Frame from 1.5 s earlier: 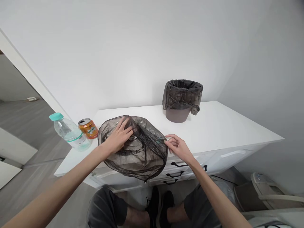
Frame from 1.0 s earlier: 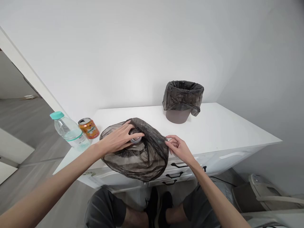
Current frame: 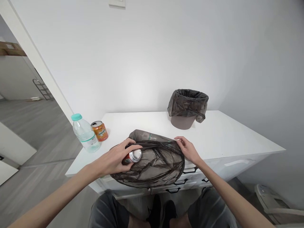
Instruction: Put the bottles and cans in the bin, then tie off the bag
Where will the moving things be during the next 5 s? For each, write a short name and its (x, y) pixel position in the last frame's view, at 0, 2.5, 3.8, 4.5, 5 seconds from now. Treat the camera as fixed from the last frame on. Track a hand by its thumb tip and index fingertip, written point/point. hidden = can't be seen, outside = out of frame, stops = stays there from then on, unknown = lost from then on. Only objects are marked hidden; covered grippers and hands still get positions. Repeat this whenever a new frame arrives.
loose black plastic bag: (151, 161) (155, 158) (158, 154) (156, 147) (156, 146)
orange drink can: (133, 156) (120, 132) (114, 127) stops
clear bottle with teal cap: (148, 137) (148, 137) (148, 137) (166, 131) (164, 130)
left hand: (129, 162)/(142, 148) (127, 137)/(113, 129) (163, 150)/(166, 150) (174, 136)/(175, 129) (166, 134)/(171, 126)
right hand: (177, 140)/(175, 141) (184, 134)/(182, 135) (185, 133)/(183, 133) (188, 130)/(185, 130) (188, 131)/(185, 131)

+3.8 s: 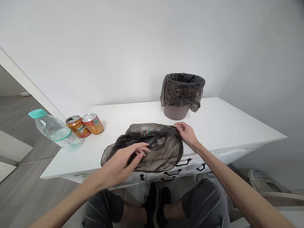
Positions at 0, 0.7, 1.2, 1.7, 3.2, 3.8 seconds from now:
loose black plastic bag: (146, 150) (144, 143) (144, 141) (143, 146) (145, 146) (143, 151)
clear bottle with teal cap: (145, 130) (155, 125) (153, 124) (80, 112) (79, 130) (71, 129)
left hand: (140, 153)/(147, 151) (162, 131)/(164, 122) (154, 128)/(159, 119) (93, 122)/(74, 103) (81, 126)/(59, 107) (90, 149)/(89, 138)
right hand: (176, 126)/(175, 125) (180, 123)/(177, 122) (179, 123)/(177, 123) (178, 125)/(176, 125) (178, 126)/(176, 126) (179, 132)/(178, 132)

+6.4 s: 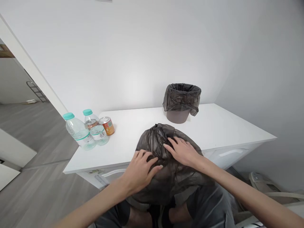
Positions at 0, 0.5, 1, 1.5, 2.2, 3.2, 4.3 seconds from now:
loose black plastic bag: (165, 165) (155, 157) (151, 144) (159, 135) (146, 139) (150, 145) (147, 144)
left hand: (159, 166)/(159, 159) (142, 139)/(143, 132) (135, 139)/(133, 133) (131, 149)/(129, 149) (127, 151)/(133, 142) (140, 168)/(147, 153) (152, 148)/(155, 138)
right hand: (166, 145)/(168, 137) (147, 145)/(147, 133) (154, 167)/(143, 150) (187, 124)/(184, 119) (149, 137)/(148, 130) (150, 143)/(143, 141) (154, 138)/(152, 140)

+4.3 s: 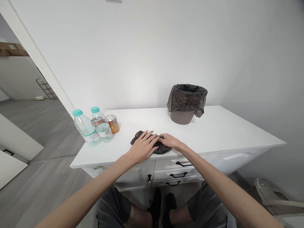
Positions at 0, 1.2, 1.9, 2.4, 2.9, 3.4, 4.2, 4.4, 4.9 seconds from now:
loose black plastic bag: (152, 142) (151, 139) (197, 135) stops
left hand: (156, 147)/(160, 138) (135, 138)/(135, 129) (139, 144)/(138, 135) (139, 144)/(139, 135) unknown
right hand: (157, 137)/(156, 139) (138, 144)/(140, 135) (192, 137)/(188, 130) (160, 143)/(157, 133) stops

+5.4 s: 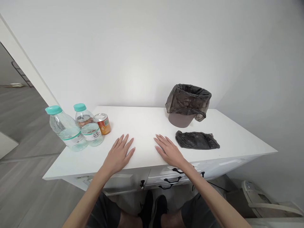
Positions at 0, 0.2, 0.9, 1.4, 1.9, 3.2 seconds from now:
small bin with black liner: (187, 105) (187, 105) (187, 105) (187, 105) (182, 107) (136, 124)
right hand: (156, 148)/(153, 139) (157, 148)/(153, 139) (156, 148)/(153, 139) (183, 108)/(188, 91) (183, 100)/(187, 94) (156, 124)/(154, 113)

